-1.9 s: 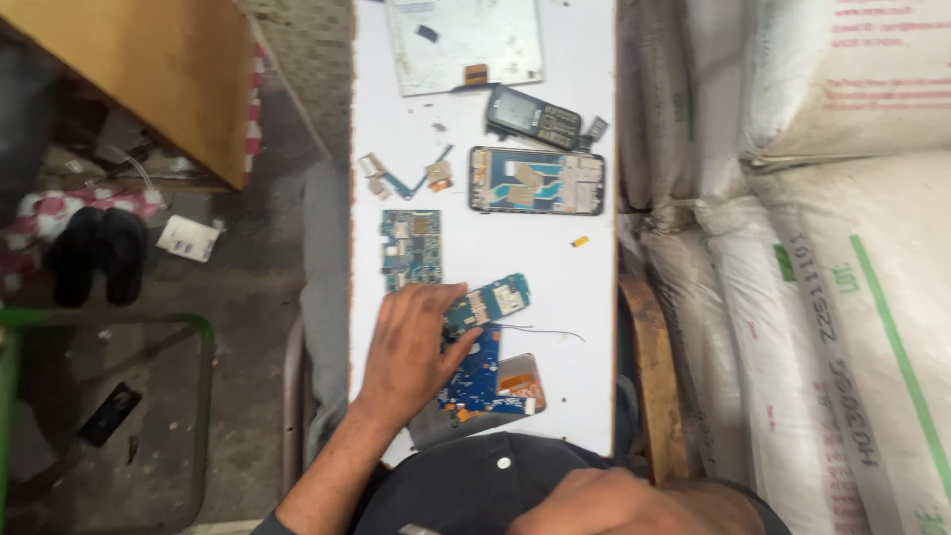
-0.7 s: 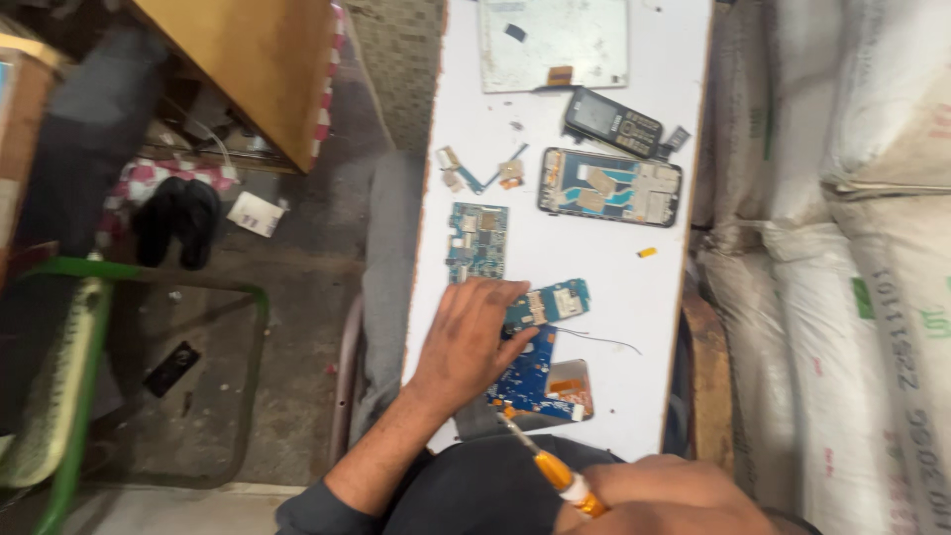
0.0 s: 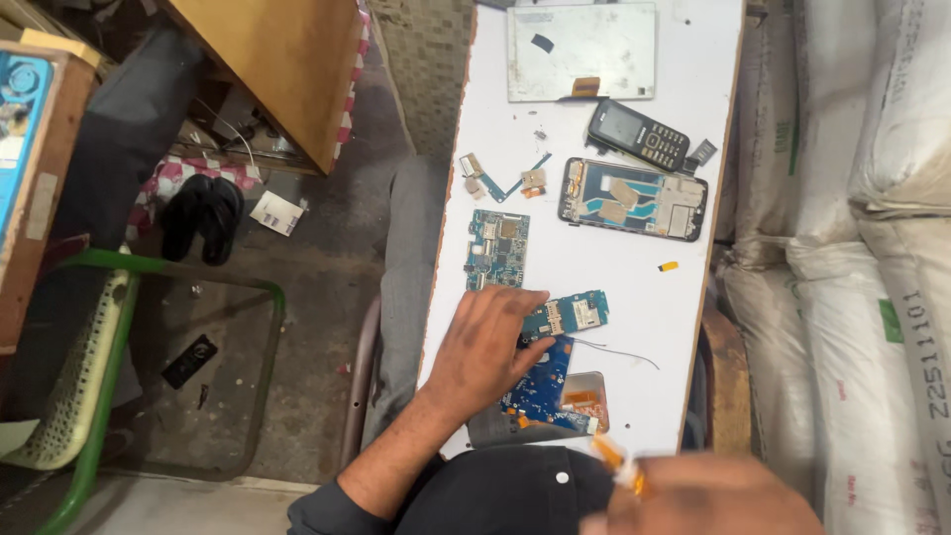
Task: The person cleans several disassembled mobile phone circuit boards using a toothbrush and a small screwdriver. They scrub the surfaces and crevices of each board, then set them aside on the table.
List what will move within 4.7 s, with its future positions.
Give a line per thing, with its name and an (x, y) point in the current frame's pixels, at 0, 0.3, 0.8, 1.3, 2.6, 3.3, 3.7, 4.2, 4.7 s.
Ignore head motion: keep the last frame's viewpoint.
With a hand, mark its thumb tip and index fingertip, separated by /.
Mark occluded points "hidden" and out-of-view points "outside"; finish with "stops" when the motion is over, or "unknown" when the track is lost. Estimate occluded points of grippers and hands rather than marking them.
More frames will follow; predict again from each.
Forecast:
narrow teal circuit board: (563, 315) (559, 310) (562, 307) (561, 305) (559, 305) (559, 305) (567, 305) (584, 294) (578, 289)
blue and pink toothbrush: hidden (635, 330) (592, 344) (604, 334) (627, 326) (615, 336) (656, 318) (632, 308) (626, 301)
small orange screwdriver: (618, 462) (678, 327) (626, 346) (633, 334) (660, 328) (646, 331) (688, 320) (664, 306) (660, 299)
left hand: (546, 343)/(541, 289) (547, 339)/(543, 288) (548, 336)/(541, 286) (548, 337)/(541, 285) (546, 333)/(538, 283) (546, 334)/(538, 285) (548, 334)/(541, 286) (554, 316)/(555, 273) (559, 317)/(553, 269)
right hand: (649, 531)/(613, 498) (634, 356)/(642, 322) (609, 359)/(612, 334) (599, 352)/(599, 328) (621, 349)/(623, 326) (609, 357)/(609, 328) (647, 344)/(658, 311) (621, 328)/(637, 296) (621, 322)/(633, 290)

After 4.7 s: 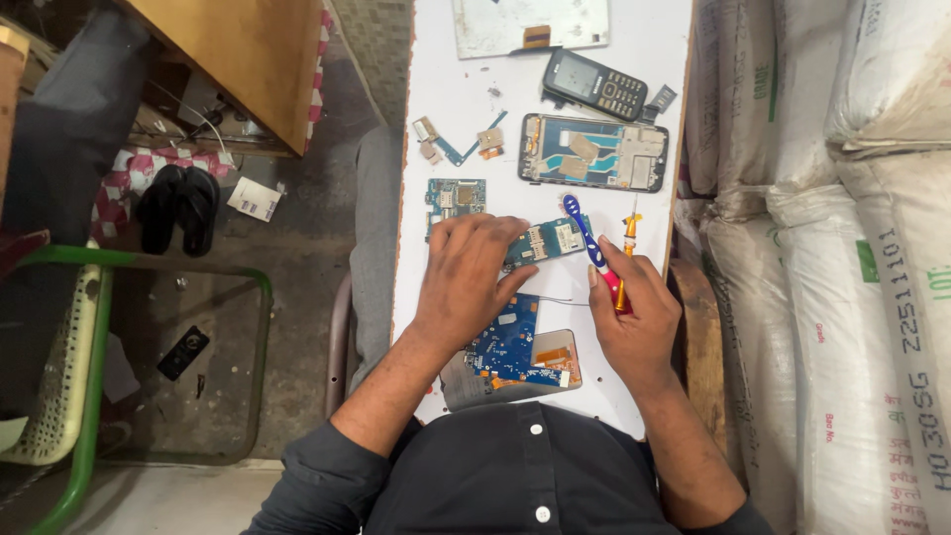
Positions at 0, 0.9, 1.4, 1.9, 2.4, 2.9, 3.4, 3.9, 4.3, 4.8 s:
wide dark green circuit board: (455, 208) (455, 208) (434, 219) (460, 240) (480, 220) (493, 233) (495, 233) (492, 243) stops
blue and pink toothbrush: (596, 253) (611, 268) (609, 297) (524, 293) (558, 255) (542, 265) (524, 279) (538, 266) (525, 279) (538, 265)
small orange screwdriver: (629, 248) (646, 265) (646, 290) (558, 274) (593, 252) (575, 268) (549, 277) (569, 267) (551, 273) (565, 263)
left hand: (532, 273)/(523, 225) (454, 253)/(404, 197) (427, 253)/(407, 211) (438, 237)/(444, 227) (445, 233)/(475, 212) (461, 241)/(486, 204) (448, 232)/(488, 206) (431, 234)/(492, 207) (427, 237)/(490, 214) (424, 251)/(488, 214)
right hand: (592, 274)/(602, 241) (607, 289)/(620, 258) (606, 314)/(616, 287) (543, 298)/(543, 279) (556, 268)/(561, 266) (547, 280)/(550, 270) (538, 283)/(542, 278) (537, 283)/(541, 272) stops

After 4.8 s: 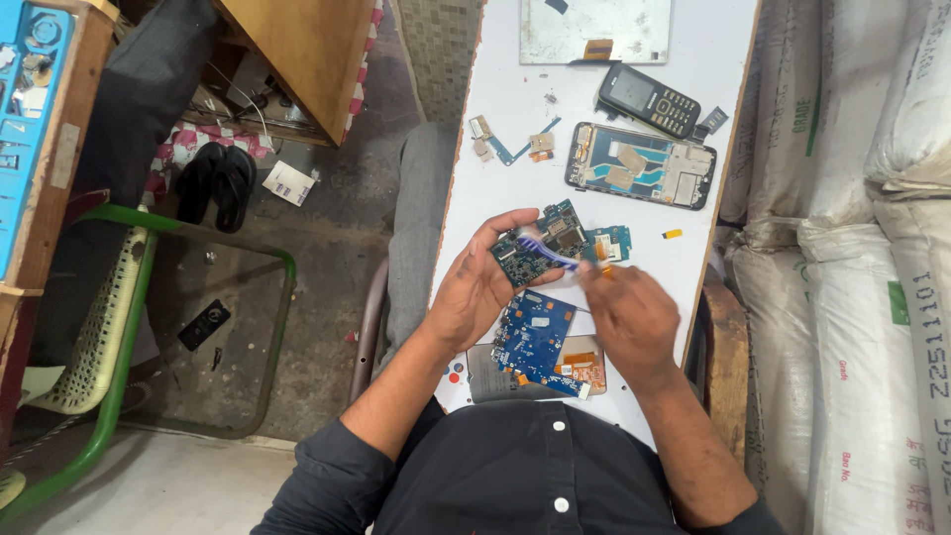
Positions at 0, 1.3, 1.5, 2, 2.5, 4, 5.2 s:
wide dark green circuit board: (539, 244) (518, 230) (527, 239) (534, 257) (537, 258) (540, 257) (524, 238)
blue and pink toothbrush: (578, 267) (592, 275) (576, 287) (589, 276) (580, 281) (598, 272) (603, 267)
small orange screwdriver: (605, 267) (623, 273) (605, 283) (624, 280) (610, 276) (629, 277) (640, 265)
left hand: (472, 244)/(532, 213) (490, 244)/(499, 199) (498, 249)/(509, 205) (514, 264)/(528, 226) (520, 269)/(533, 229) (517, 266)/(533, 227) (495, 241)/(519, 213)
right hand: (576, 281)/(577, 270) (584, 289)/(596, 291) (589, 288)/(602, 293) (599, 281)/(611, 276) (592, 285)/(604, 287) stops

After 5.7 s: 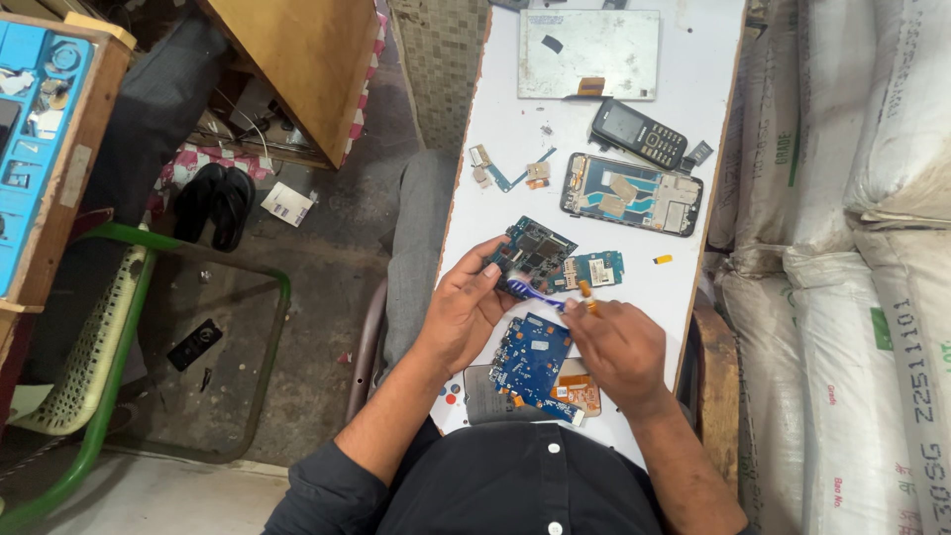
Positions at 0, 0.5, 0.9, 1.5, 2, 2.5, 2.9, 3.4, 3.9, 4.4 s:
wide dark green circuit board: (530, 259) (529, 268) (515, 265) (512, 255) (514, 261) (500, 252) (497, 253) (511, 262) (519, 276) (534, 288)
blue and pink toothbrush: (563, 306) (589, 285) (577, 294) (566, 308) (582, 296) (567, 301) (569, 306) (584, 296) (580, 292) (571, 304)
small orange screwdriver: (590, 302) (618, 287) (608, 298) (593, 300) (619, 294) (595, 302) (596, 304) (615, 295) (611, 291) (601, 299)
left hand: (494, 265)/(516, 241) (511, 273)/(516, 261) (510, 274)/(528, 242) (503, 267)/(535, 244) (507, 269)/(540, 251) (497, 267)/(521, 237) (496, 265)/(517, 234) (507, 275)/(533, 247) (516, 283)/(538, 256) (533, 300)/(548, 254)

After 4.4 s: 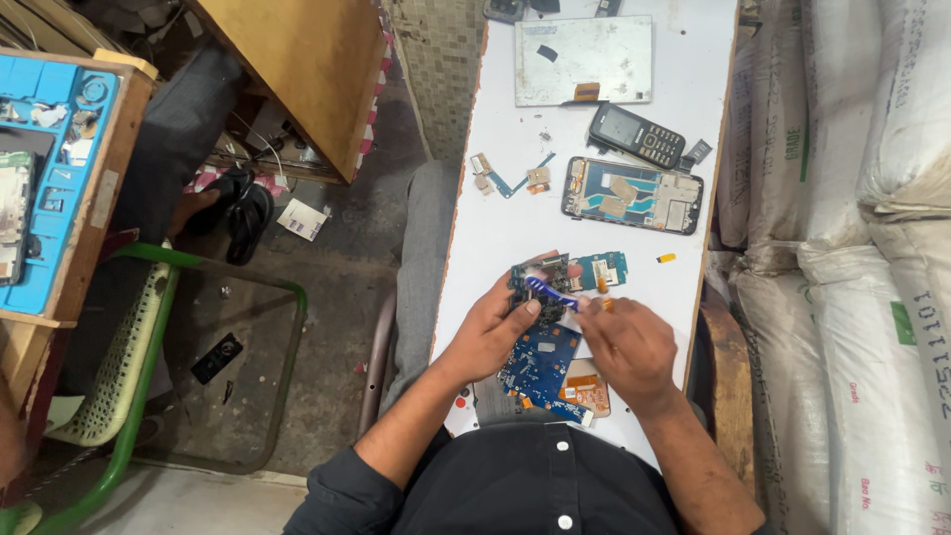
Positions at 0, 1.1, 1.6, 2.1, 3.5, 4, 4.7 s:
wide dark green circuit board: (539, 290) (542, 297) (539, 294) (539, 294) (539, 293) (522, 286) (516, 282)
blue and pink toothbrush: (576, 305) (571, 309) (583, 302) (599, 295) (584, 301) (579, 304) (577, 308)
small orange screwdriver: (606, 299) (596, 309) (609, 303) (628, 293) (614, 296) (606, 300) (603, 305)
left hand: (538, 302)/(552, 256) (542, 307)/(555, 265) (541, 306)/(556, 276) (543, 304)/(554, 265) (539, 300)/(556, 273) (516, 280)/(539, 260) (495, 262)/(533, 247)
right hand: (578, 314)/(585, 306) (580, 311)/(591, 317) (584, 309)/(592, 307) (595, 304)/(599, 300) (588, 310)/(595, 309) (584, 311)/(590, 305) (574, 318)/(586, 323)

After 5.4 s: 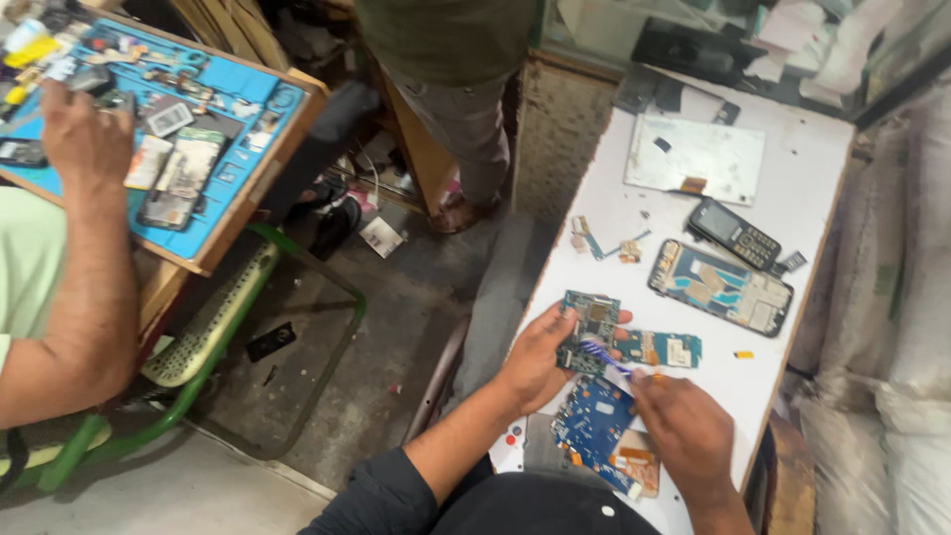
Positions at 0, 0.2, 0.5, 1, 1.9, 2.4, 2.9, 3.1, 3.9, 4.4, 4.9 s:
blue and pink toothbrush: (629, 373) (618, 387) (626, 382) (624, 382) (640, 355) (634, 356) (618, 368) (626, 364) (645, 361) stops
small orange screwdriver: (655, 373) (643, 381) (653, 374) (651, 376) (669, 355) (662, 359) (642, 363) (652, 363) (673, 365) stops
right hand: (631, 388)/(641, 388) (636, 396)/(645, 393) (641, 391)/(647, 388) (642, 394)/(649, 388) (631, 372)/(642, 378) (629, 373)/(639, 371) (627, 376)/(632, 376) (632, 377)/(639, 364) (643, 371)/(650, 363) stops

